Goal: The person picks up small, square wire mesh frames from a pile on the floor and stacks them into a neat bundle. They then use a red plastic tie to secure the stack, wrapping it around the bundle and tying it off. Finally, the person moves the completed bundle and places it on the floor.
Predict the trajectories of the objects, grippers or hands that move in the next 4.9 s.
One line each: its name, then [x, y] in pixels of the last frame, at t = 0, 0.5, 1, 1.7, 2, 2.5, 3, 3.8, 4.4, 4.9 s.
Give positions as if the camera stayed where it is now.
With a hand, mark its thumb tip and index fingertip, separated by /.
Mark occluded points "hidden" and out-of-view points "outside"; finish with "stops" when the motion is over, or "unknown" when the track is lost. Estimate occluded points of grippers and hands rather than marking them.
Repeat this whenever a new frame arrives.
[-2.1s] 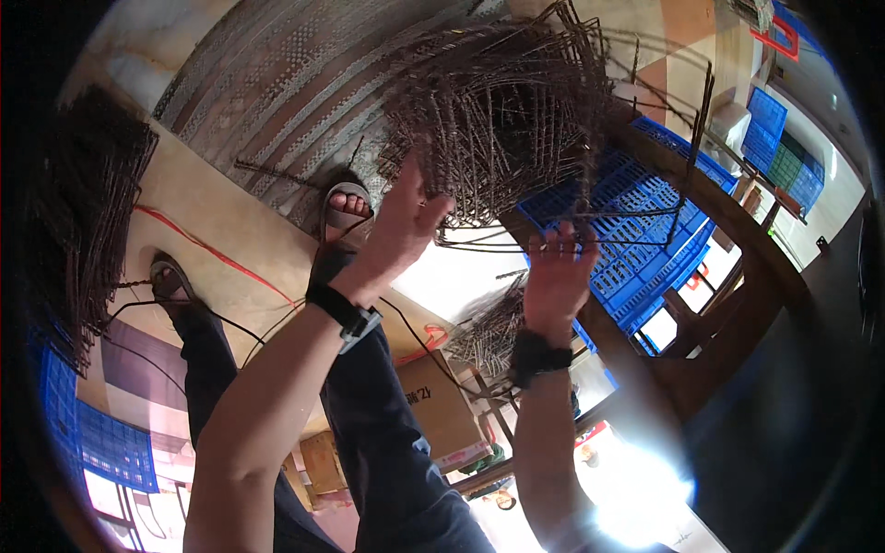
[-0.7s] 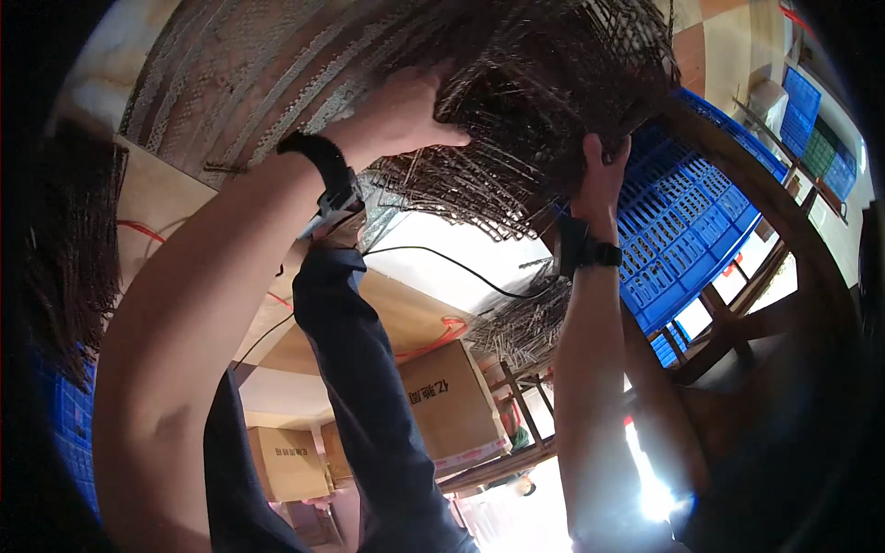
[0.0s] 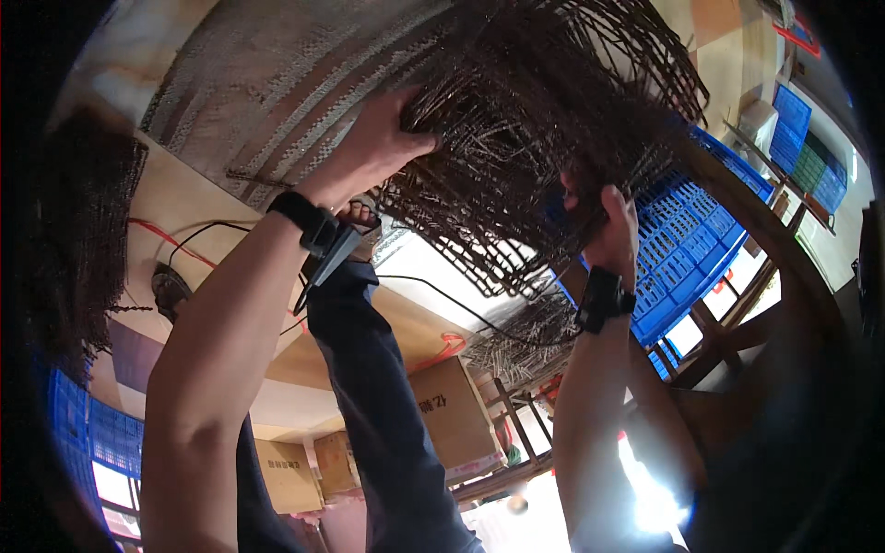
bunch of brown wire mesh frames: [532, 138] [363, 118] [265, 118] [347, 134] [361, 134] [414, 50] [398, 127] [51, 280] [89, 226] [68, 247]
left hand: [437, 139]/[428, 100] [301, 187]/[294, 163] [214, 173]/[233, 163] [279, 137]/[264, 108] [288, 142]/[298, 156] [223, 118]/[212, 61] [225, 108]/[213, 78] unknown
right hand: [604, 183]/[593, 154] [308, 244]/[356, 197] [233, 222]/[282, 170] [412, 168]/[419, 159] [393, 174]/[406, 161] [421, 141]/[424, 112] [426, 162]/[425, 148] [125, 430]/[123, 413] [90, 361]/[103, 333] [179, 335]/[189, 337]

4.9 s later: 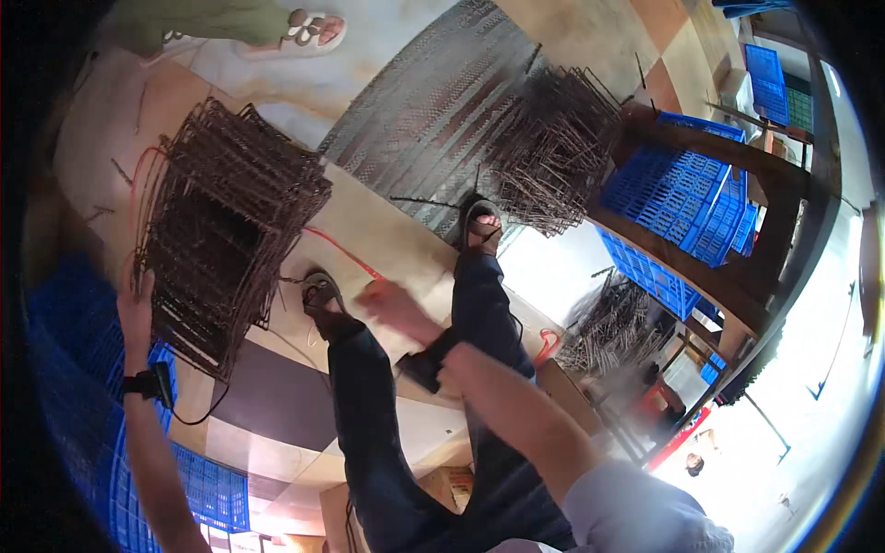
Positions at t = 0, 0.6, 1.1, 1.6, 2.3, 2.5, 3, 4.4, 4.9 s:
bunch of brown wire mesh frames: [550, 149] [550, 149] [558, 173] [559, 164] [536, 139] [510, 142] [515, 123] [450, 94] [463, 95]
left hand: [147, 274]/[133, 254] [387, 196]/[390, 165] [554, 141]/[539, 138] [522, 147]/[501, 145] [509, 140]/[489, 129] [502, 135]/[475, 122] [523, 139]/[474, 113] [421, 109]/[422, 106] [447, 109]/[441, 110]
right hand: [356, 301]/[362, 306] [607, 183]/[612, 189] [614, 157]/[590, 154] [619, 151]/[597, 146] [583, 155]/[574, 136] [540, 164]/[539, 146] [561, 127]/[543, 124] [424, 120]/[494, 98] [477, 118]/[509, 100]

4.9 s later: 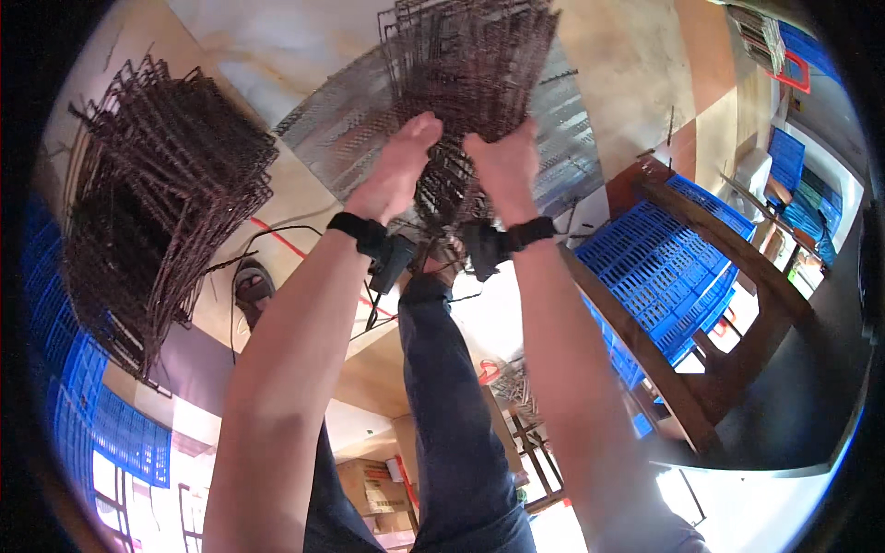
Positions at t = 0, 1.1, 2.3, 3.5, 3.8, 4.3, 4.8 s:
bunch of brown wire mesh frames: [463, 104] [403, 404] [139, 247] [135, 205] [124, 202] [124, 211] [126, 217]
short brown wire piece: [228, 263] [228, 263] [228, 263] [228, 263] [228, 263] [228, 263] [300, 279]
left hand: [437, 119]/[432, 114] [197, 428]/[276, 371] [57, 239]/[77, 189] [157, 312]/[85, 233] [119, 303]/[78, 268] [138, 311]/[74, 224] [131, 299]/[71, 218]
right hand: [471, 139]/[518, 124] [463, 504]/[483, 429] [162, 339]/[201, 317] [318, 288]/[335, 280] [346, 271]/[353, 259] [333, 319]/[339, 305] [310, 283]/[314, 282]

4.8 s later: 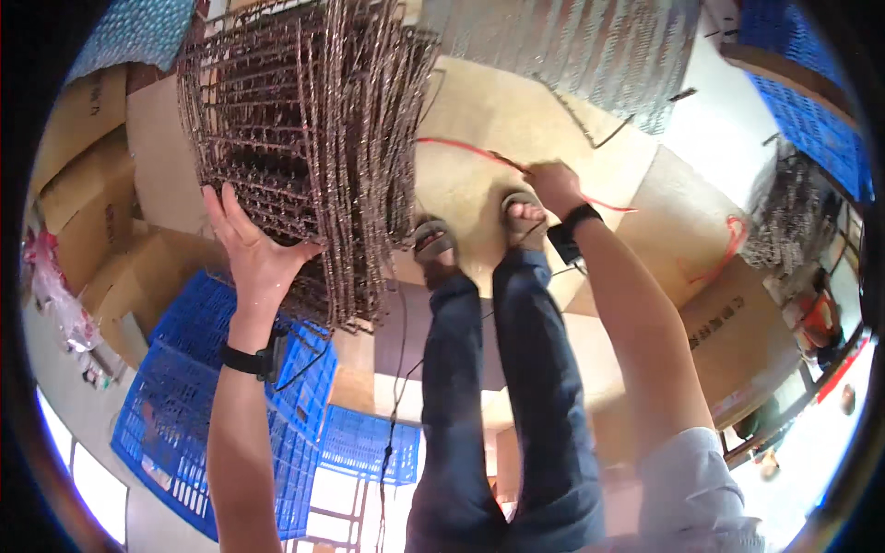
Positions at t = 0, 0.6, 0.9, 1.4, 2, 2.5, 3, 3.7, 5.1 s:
bunch of brown wire mesh frames: [290, 159] [296, 137] [300, 138] [297, 139] [298, 132] [297, 154] [307, 160] [302, 169] [342, 232]
red plastic tie: [477, 151] [477, 151] [477, 151] [477, 151] [477, 151] [507, 168] [472, 199] [154, 416] [161, 296]
left hand: [323, 240]/[226, 184] [336, 231]/[239, 180] [323, 214]/[239, 173] [321, 234]/[236, 182] [308, 235]/[219, 182] [311, 240]/[213, 193] [337, 245]/[240, 193] [357, 239]/[274, 175] [256, 222]/[245, 226]
right hand: [526, 180]/[529, 180] [820, 335]/[825, 331] unknown

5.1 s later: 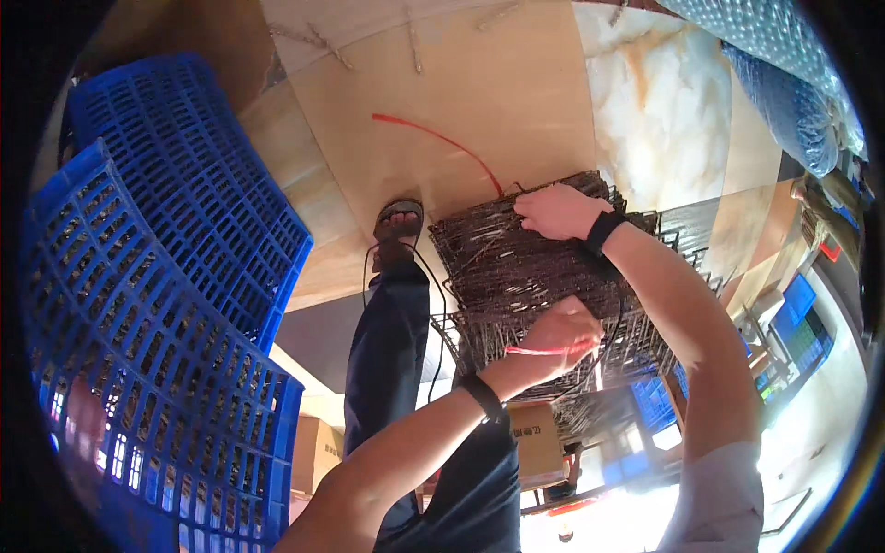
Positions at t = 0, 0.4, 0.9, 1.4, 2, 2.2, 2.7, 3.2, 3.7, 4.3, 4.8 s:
red plastic tie: [560, 350] [556, 324] [518, 337] [546, 351] [587, 354] [561, 355] [611, 346] [616, 389] [633, 439] [631, 335] [620, 316]
left hand: [595, 345]/[595, 344] [600, 339]/[598, 337] [586, 327]/[582, 321] [591, 350]/[590, 347] [589, 346]/[587, 343] [586, 354]/[584, 352] [594, 339]/[587, 331] [593, 345]/[596, 347] [574, 365]/[584, 362] [600, 271]/[594, 269] [576, 252]/[571, 251]
right hand: [524, 224]/[529, 218] [489, 167]/[499, 164] [477, 166]/[487, 157] [523, 147]/[522, 156] [528, 161]/[526, 163] [565, 127]/[561, 130] [550, 215]/[553, 218] [558, 207]/[555, 216] [599, 223]/[597, 231] [584, 185]/[580, 192] [583, 186]/[582, 187]

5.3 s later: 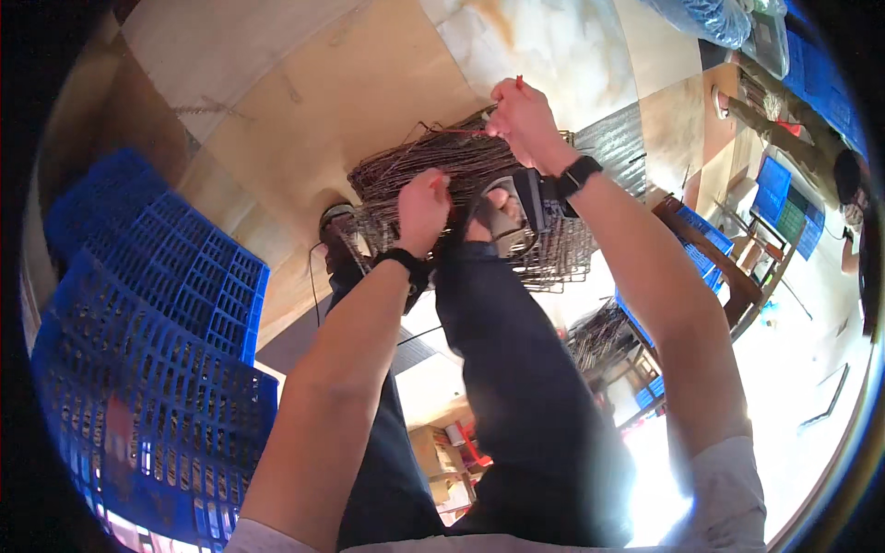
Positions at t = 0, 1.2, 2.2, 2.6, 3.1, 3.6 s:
red plastic tie: [463, 134] [452, 191] [486, 185] [486, 182] [475, 171] [476, 166]
left hand: [445, 179]/[442, 183] [424, 168]/[419, 170] [448, 164]/[463, 154] [450, 164]/[464, 156] [457, 168]/[451, 177] [462, 193]/[456, 206]
right hand: [503, 87]/[493, 99] [523, 189]/[513, 191] [538, 190]/[534, 206] [539, 190]/[536, 205] [512, 188]/[509, 196] [490, 200]/[484, 216]

